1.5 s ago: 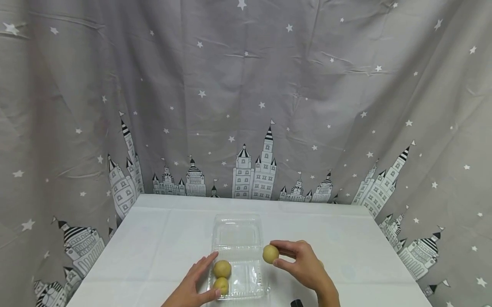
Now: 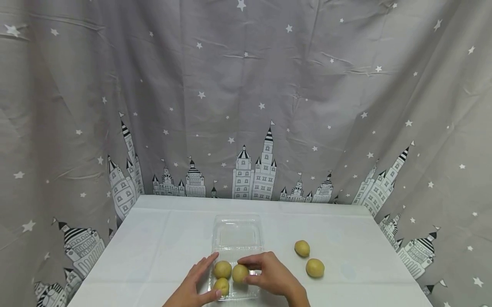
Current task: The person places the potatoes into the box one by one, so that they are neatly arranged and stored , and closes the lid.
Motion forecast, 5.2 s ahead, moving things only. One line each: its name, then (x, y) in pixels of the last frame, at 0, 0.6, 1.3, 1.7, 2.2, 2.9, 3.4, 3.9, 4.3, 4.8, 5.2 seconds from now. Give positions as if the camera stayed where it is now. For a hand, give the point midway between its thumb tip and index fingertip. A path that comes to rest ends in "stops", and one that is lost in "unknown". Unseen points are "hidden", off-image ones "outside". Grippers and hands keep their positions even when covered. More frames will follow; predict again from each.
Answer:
round yellow potato: (240, 274) (239, 279) (238, 285) stops
right hand: (231, 271) (228, 277) (227, 283) (228, 284) (226, 279) (234, 271) (247, 268) (267, 267) (288, 268) (311, 268) (320, 267)

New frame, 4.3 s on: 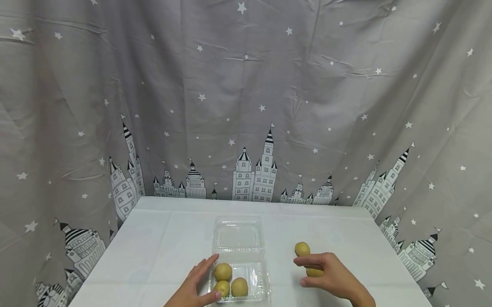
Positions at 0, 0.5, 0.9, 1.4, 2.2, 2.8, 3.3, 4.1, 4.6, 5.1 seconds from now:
right hand: (288, 270) (312, 269) (321, 269) (321, 269) (315, 267) (310, 268) (307, 267) (308, 268) (313, 271) (311, 273)

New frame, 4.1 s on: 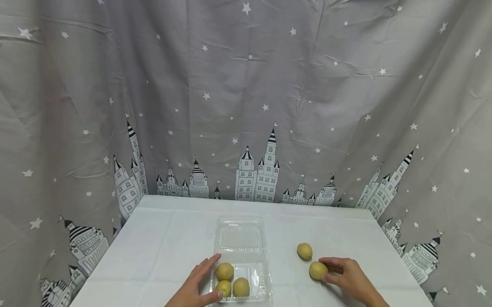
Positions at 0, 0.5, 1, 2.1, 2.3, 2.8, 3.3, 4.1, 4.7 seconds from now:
round yellow potato: (318, 270) (323, 274) (321, 276) (313, 272) (309, 267) (288, 263) (268, 261) (255, 260) (247, 264)
right hand: (309, 269) (315, 272) (313, 273) (304, 269) (300, 265) (280, 261) (261, 258) (248, 257) (237, 262)

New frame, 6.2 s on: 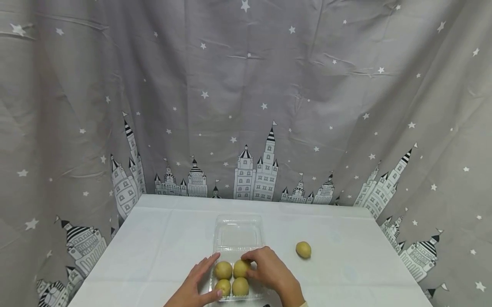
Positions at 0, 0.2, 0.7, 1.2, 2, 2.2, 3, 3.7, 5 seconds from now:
right hand: (234, 267) (235, 267) (243, 258) (258, 251) (300, 254) (308, 256) (314, 252) (308, 248) (294, 246)

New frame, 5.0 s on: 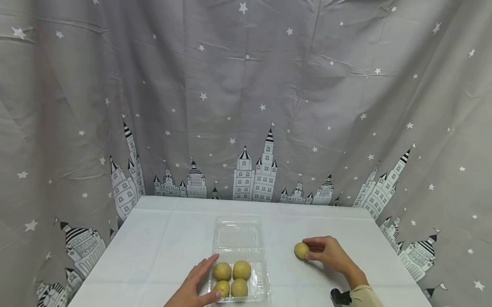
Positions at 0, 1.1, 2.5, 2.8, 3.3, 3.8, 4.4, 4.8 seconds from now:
oval yellow potato: (301, 251) (299, 250) (268, 262) (263, 266) (257, 271) (255, 275) (254, 279) (254, 279)
right hand: (294, 248) (290, 247) (260, 260) (255, 264) (249, 270) (246, 274) (243, 278) (243, 280)

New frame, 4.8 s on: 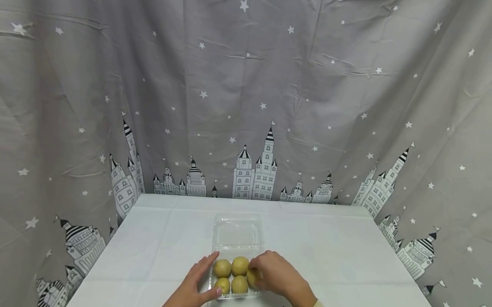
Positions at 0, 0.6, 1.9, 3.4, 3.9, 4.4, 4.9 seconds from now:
clear plastic box with hinged lid: (239, 257) (239, 257) (239, 257) (240, 256) (240, 269) stops
left hand: (212, 269) (211, 267) (192, 218) (200, 220) (203, 244) (205, 263) (202, 272)
right hand: (243, 277) (243, 272) (262, 220) (265, 223) (261, 241) (261, 262) (262, 275)

